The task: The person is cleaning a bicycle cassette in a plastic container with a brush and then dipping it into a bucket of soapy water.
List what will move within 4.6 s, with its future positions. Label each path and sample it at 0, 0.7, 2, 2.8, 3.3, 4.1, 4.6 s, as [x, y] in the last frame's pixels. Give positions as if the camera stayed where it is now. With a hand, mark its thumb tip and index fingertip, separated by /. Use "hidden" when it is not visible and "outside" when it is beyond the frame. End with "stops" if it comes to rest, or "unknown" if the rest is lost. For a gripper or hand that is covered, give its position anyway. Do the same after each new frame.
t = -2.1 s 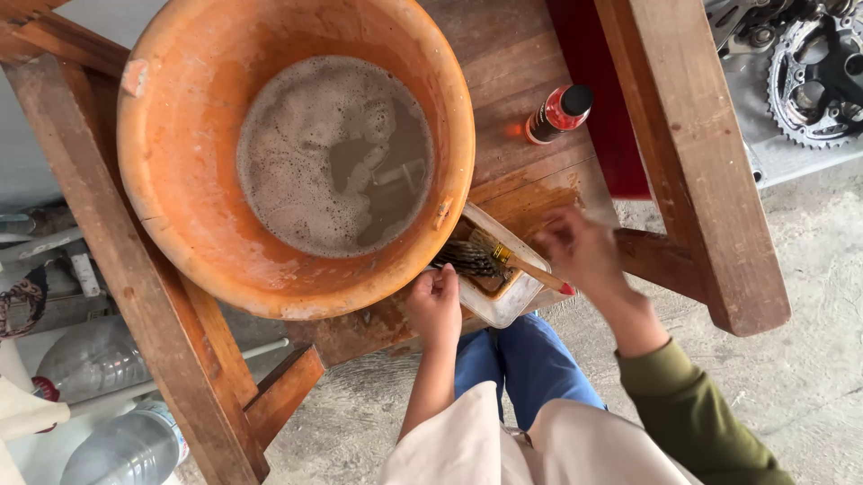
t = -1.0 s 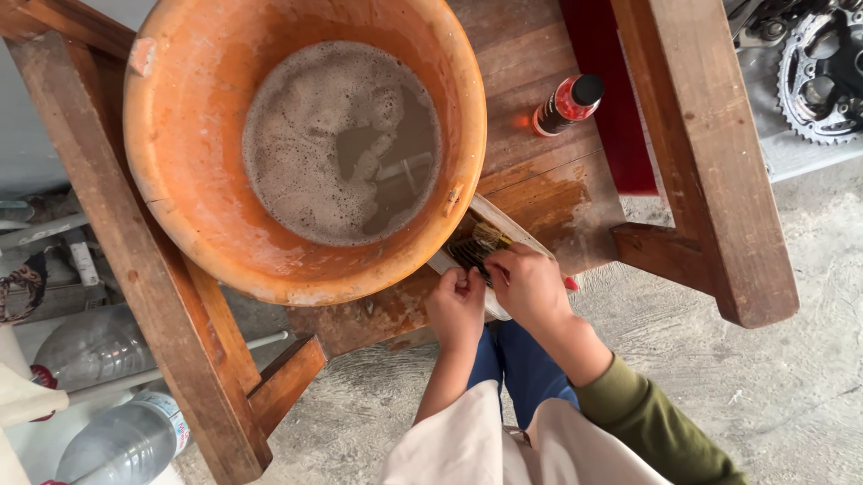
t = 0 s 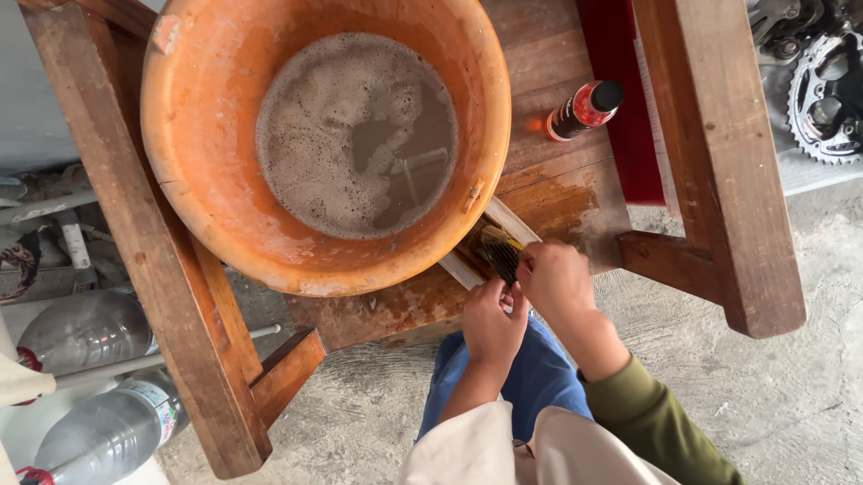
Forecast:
dark metal bicycle cassette: [502, 261] [501, 258] [480, 252] [484, 245] [475, 263] [472, 251] [472, 249]
left hand: [520, 286]/[509, 302] [522, 287]/[509, 303] [465, 258]/[473, 275] [487, 260]/[482, 272] [454, 261]/[453, 281] [438, 244]/[435, 255] [436, 243]/[432, 246]
right hand: [524, 264]/[524, 260] [524, 269]/[527, 265] [528, 264]/[530, 255] [523, 282]/[525, 273] [518, 282]/[520, 274] [515, 253]/[510, 247] [505, 251]/[504, 246]

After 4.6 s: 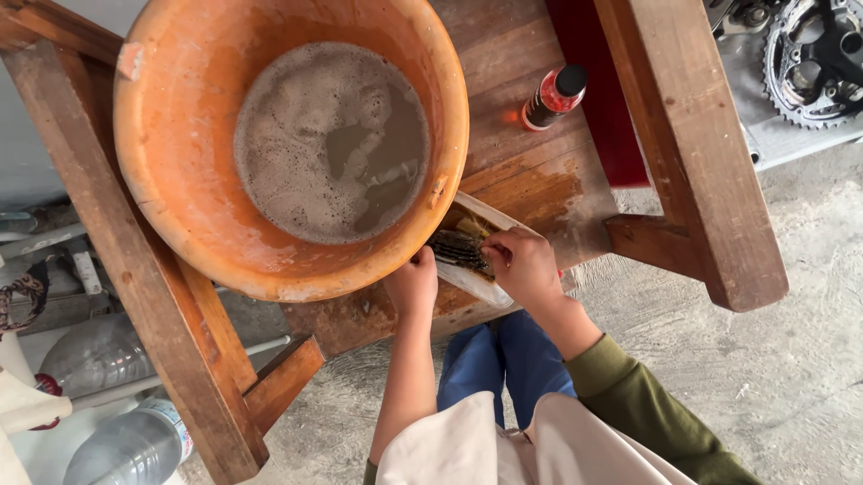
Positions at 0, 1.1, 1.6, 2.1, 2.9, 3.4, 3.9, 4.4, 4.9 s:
dark metal bicycle cassette: [457, 249] [461, 258] [458, 251] [479, 259] [479, 260] [481, 258] [480, 254] [480, 255] [477, 260]
left hand: [421, 247]/[419, 250] [431, 249]/[429, 264] [442, 250]/[445, 268] [467, 251]/[464, 271] [474, 260]/[469, 273] [481, 262]/[474, 277] [484, 263]/[477, 276] [482, 262]/[475, 275] [472, 260]/[465, 274]
right hand: [487, 250]/[486, 244] [486, 266]/[486, 258] [479, 255]/[480, 253] [492, 248]/[492, 232] [500, 260]/[503, 251] [505, 257]/[507, 250] [508, 264]/[508, 254] [497, 247]/[502, 239] [502, 261]/[504, 252]

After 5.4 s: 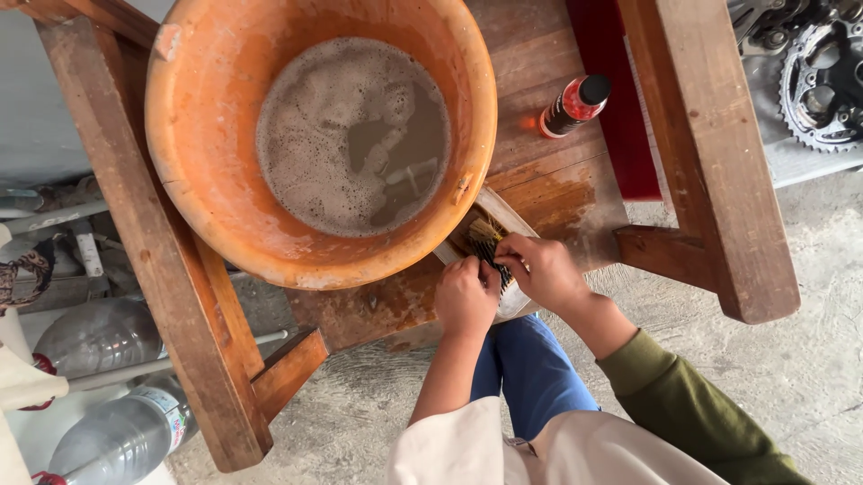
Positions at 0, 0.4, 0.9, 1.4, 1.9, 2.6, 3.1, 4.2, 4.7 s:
dark metal bicycle cassette: [491, 261] [490, 260] [487, 266] [494, 277] [487, 278] [484, 281] [486, 279] [487, 278] [481, 274]
left hand: [486, 263]/[479, 275] [487, 263]/[479, 277] [483, 274]/[484, 290] [498, 294]/[504, 291] [491, 294]/[500, 292] [494, 294]/[502, 292] [495, 292]/[503, 291] [494, 291]/[503, 291] [472, 302]/[483, 304]
right hand: [501, 262]/[503, 252] [500, 250]/[505, 242] [528, 268]/[533, 262] [525, 272]/[530, 270] [500, 270]/[511, 268] [498, 259]/[508, 262] [498, 266]/[506, 263] [504, 255]/[513, 253] [513, 260]/[527, 260]

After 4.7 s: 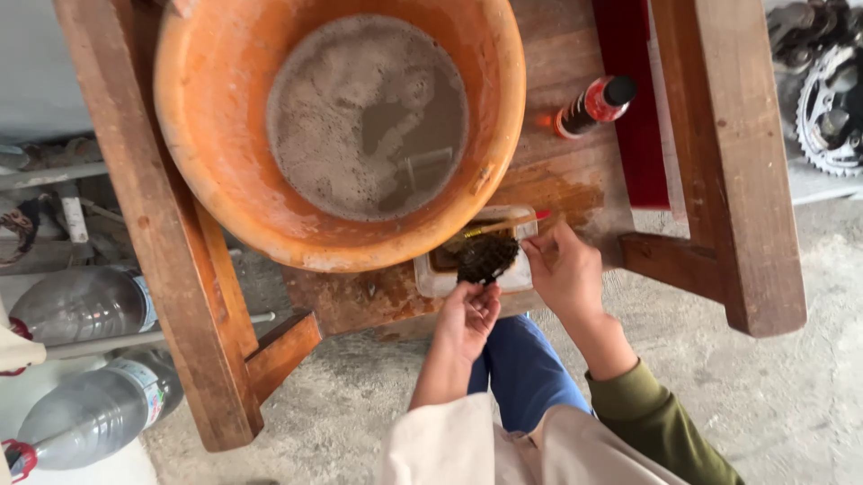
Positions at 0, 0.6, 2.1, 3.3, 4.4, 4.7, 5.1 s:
left hand: [475, 285]/[486, 288] [475, 279]/[484, 281] [484, 267]/[485, 274] [495, 280]/[499, 287] [486, 279]/[497, 284] [471, 267]/[482, 273] [484, 265]/[496, 268]
right hand: [526, 242]/[540, 244] [497, 244]/[507, 245] [490, 243]/[500, 246] [508, 247]/[516, 247] [509, 237]/[522, 238] [496, 240]/[514, 241] [495, 241]/[511, 240]

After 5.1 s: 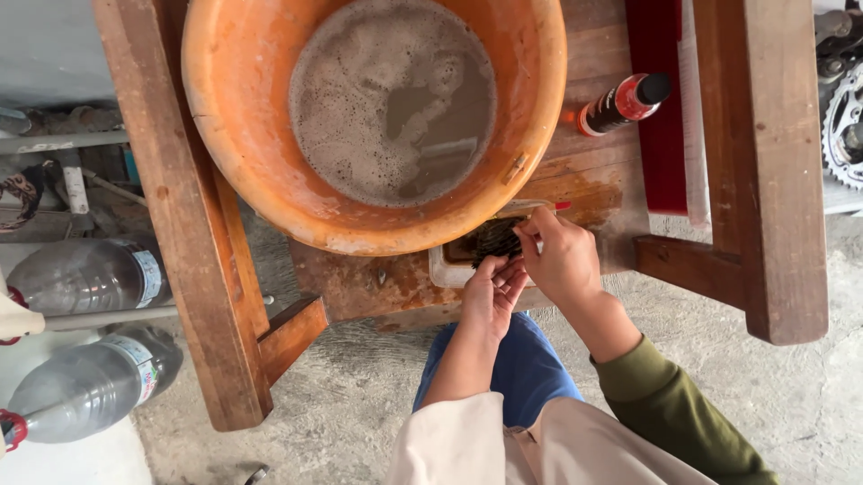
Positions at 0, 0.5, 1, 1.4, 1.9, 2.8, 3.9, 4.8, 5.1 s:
left hand: [499, 256]/[510, 260] [515, 268]/[525, 269] [495, 275]/[507, 278] [490, 276]/[503, 279] [486, 273]/[496, 277] [501, 276]/[510, 279] [512, 269]/[524, 273] [524, 268]/[534, 276] [528, 259]/[538, 266]
right hand: [518, 230]/[534, 230] [528, 239]/[541, 242] [524, 240]/[535, 242] [514, 236]/[528, 236] [509, 237]/[516, 229] [526, 234]/[529, 230] [534, 248]/[537, 249] [540, 248]/[555, 241] [537, 236]/[549, 228]

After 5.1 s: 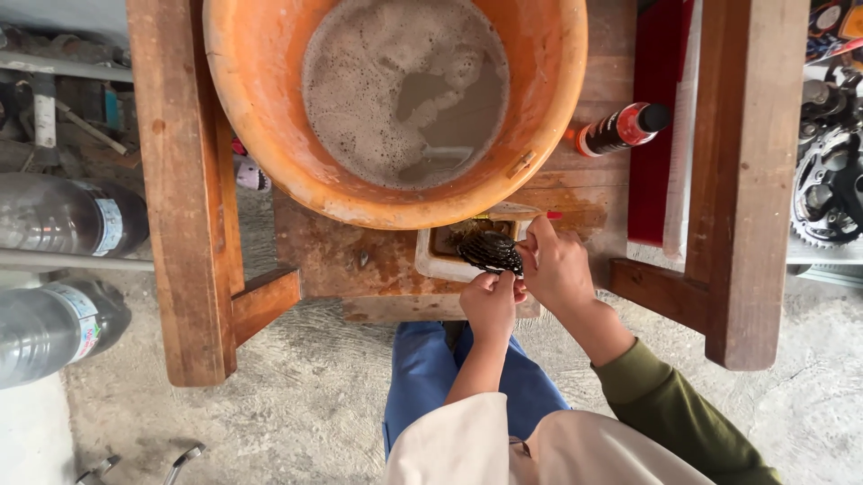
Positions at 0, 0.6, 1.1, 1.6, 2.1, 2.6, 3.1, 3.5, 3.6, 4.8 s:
dark metal bicycle cassette: [491, 253] [492, 254] [492, 255] [493, 254] [492, 255] [491, 258] [484, 258] [463, 261] [462, 261] [464, 240]
left hand: [509, 271]/[518, 279] [508, 273]/[517, 279] [510, 273]/[519, 278] [511, 273]/[519, 278] [510, 273]/[517, 276] [509, 276]/[517, 281] [493, 281]/[501, 287] [454, 282]/[467, 284] [454, 281]/[467, 284] [489, 247]/[478, 261]
right hand: [522, 249]/[535, 242] [537, 250]/[559, 261] [532, 249]/[544, 253] [534, 247]/[546, 252] [534, 250]/[543, 254] [528, 245]/[538, 251] [523, 251]/[537, 254] [498, 249]/[513, 248] [494, 247]/[509, 246] [513, 262]/[529, 252]

